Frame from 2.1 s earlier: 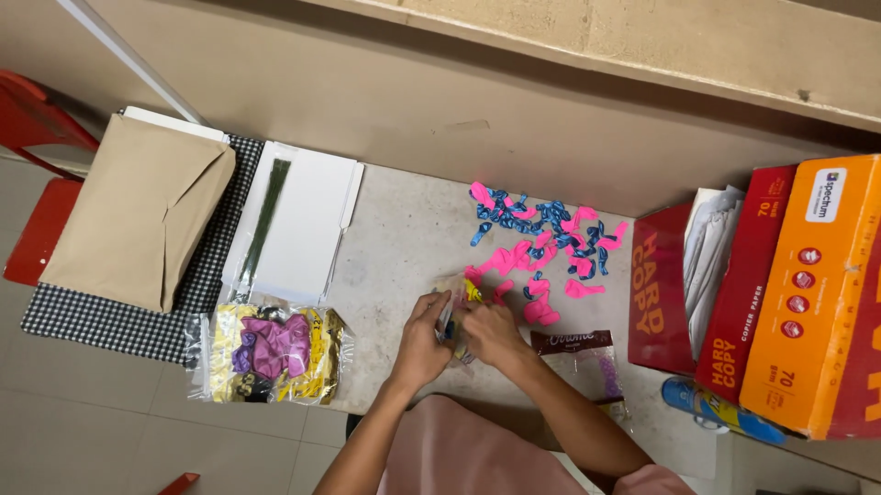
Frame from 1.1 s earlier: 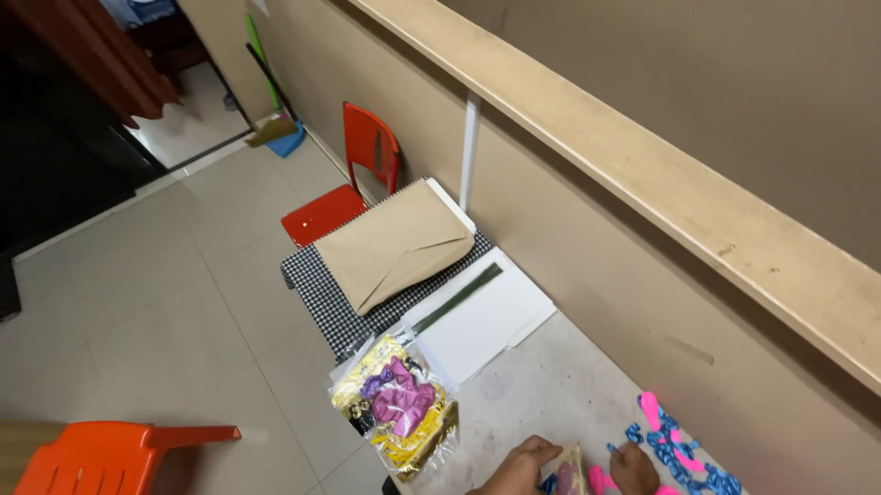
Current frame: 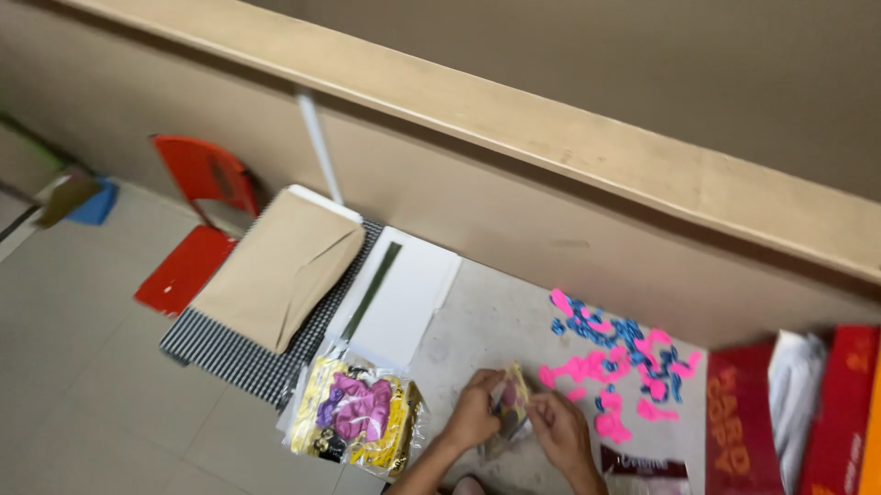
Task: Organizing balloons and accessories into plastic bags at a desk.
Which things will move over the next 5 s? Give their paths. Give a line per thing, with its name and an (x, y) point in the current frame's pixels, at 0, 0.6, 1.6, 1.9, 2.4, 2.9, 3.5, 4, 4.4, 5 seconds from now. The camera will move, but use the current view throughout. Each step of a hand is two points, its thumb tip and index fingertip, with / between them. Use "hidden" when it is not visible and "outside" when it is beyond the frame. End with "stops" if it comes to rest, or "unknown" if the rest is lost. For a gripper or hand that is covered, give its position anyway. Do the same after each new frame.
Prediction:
small clear plastic bag with yellow print: (511, 406) (523, 351) (521, 351) (509, 370) (499, 399) (496, 401) (511, 372) (519, 362) (525, 359) (528, 366)
metallic blue balloon: (557, 327) (557, 327) (544, 327) (508, 361) hidden hidden hidden hidden hidden hidden
left hand: (497, 416)/(508, 374) (499, 369)/(516, 326) (494, 368)/(506, 325) (490, 383)/(499, 339) (480, 416)/(486, 367) (478, 420)/(478, 372) (497, 392)/(493, 345) (504, 381)/(507, 337) stops
right hand: (530, 409)/(533, 401) (570, 357)/(572, 358) (542, 326)/(547, 329) (517, 363)/(520, 358) (523, 388)/(524, 377) (562, 350)/(571, 336) (586, 349)/(596, 335) (589, 351)/(597, 343) (590, 346)/(595, 335) (590, 332)/(595, 330)

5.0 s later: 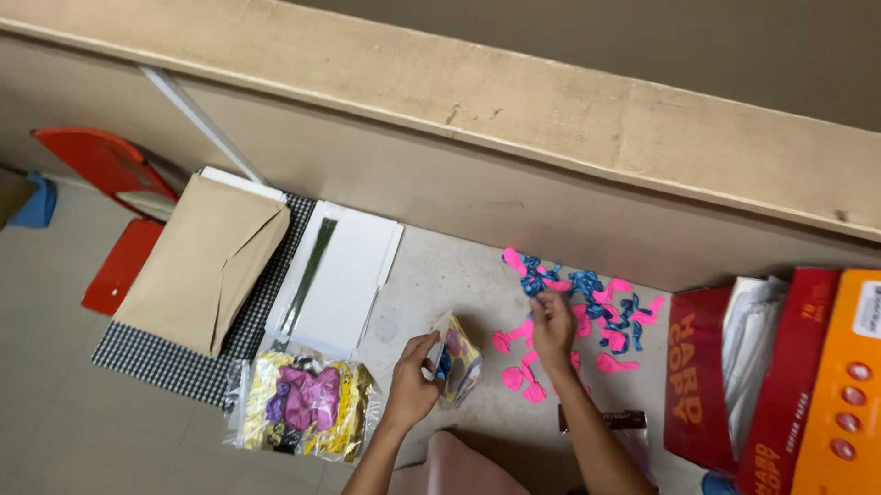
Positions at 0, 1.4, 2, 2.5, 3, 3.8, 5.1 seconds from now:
small clear plastic bag with yellow print: (457, 360) (438, 362) (454, 334) (463, 350) (453, 377) (435, 367) (432, 391)
left hand: (437, 381)/(440, 331) (419, 383)/(424, 331) (430, 361)/(440, 310) (438, 373)/(449, 322) (435, 395)/(442, 345) (412, 396)/(409, 342) (412, 412)/(421, 360)
right hand: (531, 301)/(537, 298) (519, 306)/(522, 303) (523, 289)/(531, 281) (547, 308)/(545, 304) (466, 390)/(467, 376) (524, 298)/(530, 278) (443, 398)/(449, 385)

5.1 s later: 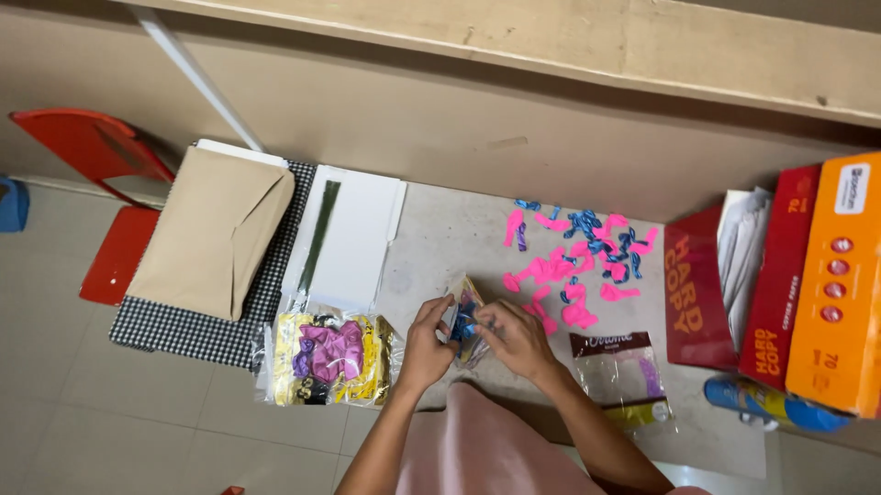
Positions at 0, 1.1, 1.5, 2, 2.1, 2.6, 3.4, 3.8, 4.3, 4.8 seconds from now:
small clear plastic bag with yellow print: (467, 323) (494, 286) (491, 283) (496, 312) (496, 318) (502, 313) (512, 286) (517, 296) (511, 315) (513, 298)
bunch of metallic blue balloons: hidden (577, 251) (569, 231) (511, 292) (505, 305) hidden hidden hidden hidden hidden
bunch of metallic blue balloons: hidden hidden hidden hidden hidden hidden (604, 249) (572, 284) (509, 319) hidden
left hand: (451, 344)/(453, 294) (468, 309)/(477, 261) (467, 305)/(474, 257) (475, 327)/(485, 281) (475, 335)/(485, 286) (478, 332)/(491, 282) (481, 309)/(490, 262) (491, 314)/(504, 268) (491, 333)/(505, 284) (481, 319)/(495, 270)
right hand: (479, 326)/(483, 314) (573, 249)/(581, 242) (564, 239)/(567, 238) (511, 302)/(518, 302) (508, 311)/(510, 306) (564, 293)/(570, 284) (608, 259)/(609, 246) (580, 288)/(580, 281) (531, 320)/(536, 303) (622, 283)/(622, 282)

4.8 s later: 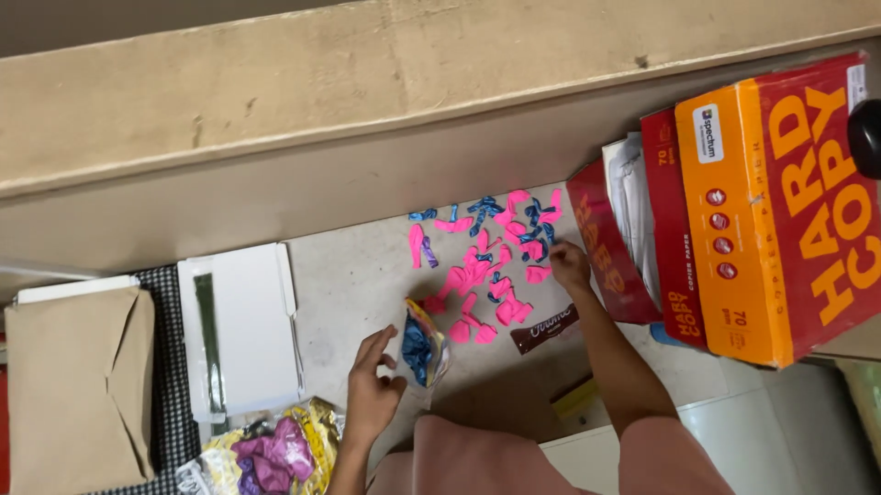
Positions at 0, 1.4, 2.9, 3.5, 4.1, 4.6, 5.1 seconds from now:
small clear plastic bag with yellow print: (424, 348) (421, 341) (410, 329) (409, 326) (412, 338) (417, 372) (426, 364)
bunch of metallic blue balloons: (546, 250) (462, 318) hidden hidden hidden hidden hidden
bunch of metallic blue balloons: hidden (483, 211) (483, 211) (486, 233) (462, 276) hidden hidden
left hand: (398, 383)/(396, 326) (399, 373)/(396, 318) (392, 361)/(386, 308) (385, 357)/(380, 306) (393, 367)/(389, 317) (397, 392)/(396, 340) (409, 392)/(398, 342)
right hand: (549, 253)/(550, 251) (472, 301)/(467, 290) (502, 217)/(505, 200) (494, 248)/(491, 231) (468, 283)/(473, 273) (471, 330)/(471, 314) (494, 293)/(500, 290)

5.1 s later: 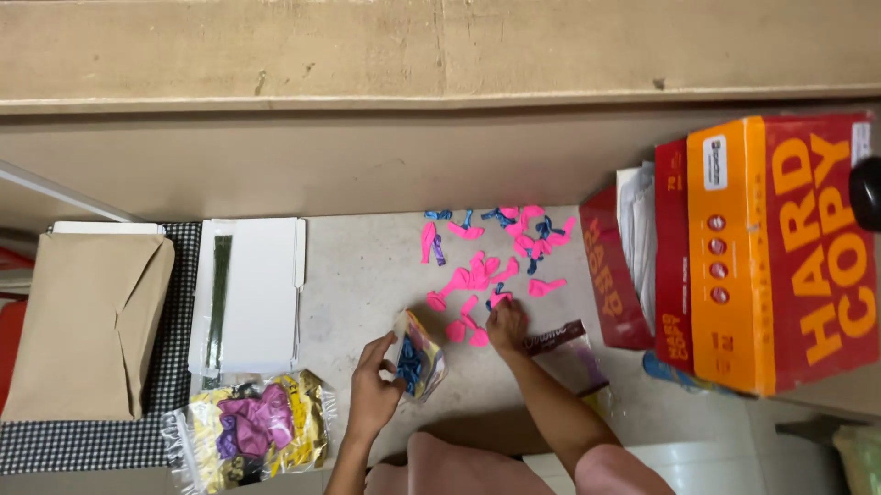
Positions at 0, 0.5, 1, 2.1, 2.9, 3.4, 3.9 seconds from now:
small clear plastic bag with yellow print: (418, 357) (439, 340) (437, 333) (405, 339) (394, 324) stops
metallic blue balloon: (497, 297) (537, 286) (532, 269) hidden hidden hidden hidden
bunch of metallic blue balloons: hidden hidden hidden (434, 216) (450, 223) (472, 233) (482, 233)
left hand: (399, 383)/(395, 332) (425, 364)/(415, 316) (420, 360)/(409, 312) (382, 364)/(383, 310) (366, 349)/(375, 297) stops
right hand: (491, 307)/(498, 306) (544, 289)/(549, 287) (525, 273)/(532, 266) (458, 263)/(458, 254) (444, 223)/(452, 225) (470, 233)/(480, 222) (480, 237)/(481, 233)

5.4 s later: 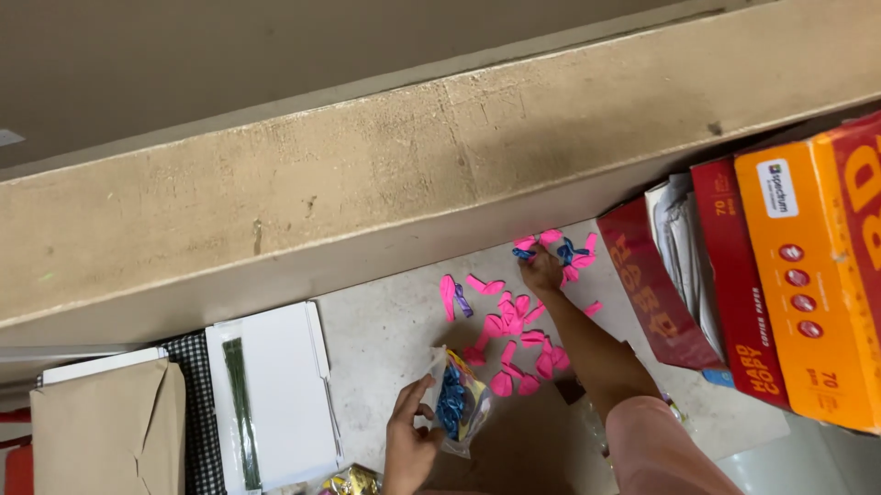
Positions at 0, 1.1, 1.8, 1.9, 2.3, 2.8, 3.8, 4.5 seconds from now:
bunch of metallic blue balloons: (523, 253) (494, 383) hidden hidden hidden hidden hidden hidden
pink balloon: hidden (453, 417) (453, 417) (454, 419) (458, 424) (530, 333) hidden hidden
bunch of blue and pink balloons: (567, 252) (567, 252) (567, 252) (567, 252) (567, 252) (567, 252) (556, 309) (460, 438)
left hand: (435, 434)/(430, 375) (448, 434)/(440, 379) (451, 441)/(444, 384) (451, 443)/(446, 386) (444, 443)/(436, 386) (440, 440)/(434, 386) (444, 430)/(438, 374) (451, 439)/(444, 389)
right hand: (521, 260)/(529, 251) (493, 391)/(490, 388) (459, 412)/(450, 403) (442, 392)/(439, 393) (473, 416)/(468, 410) (532, 334)/(530, 321) (552, 304)/(553, 296) (475, 420)/(461, 388)

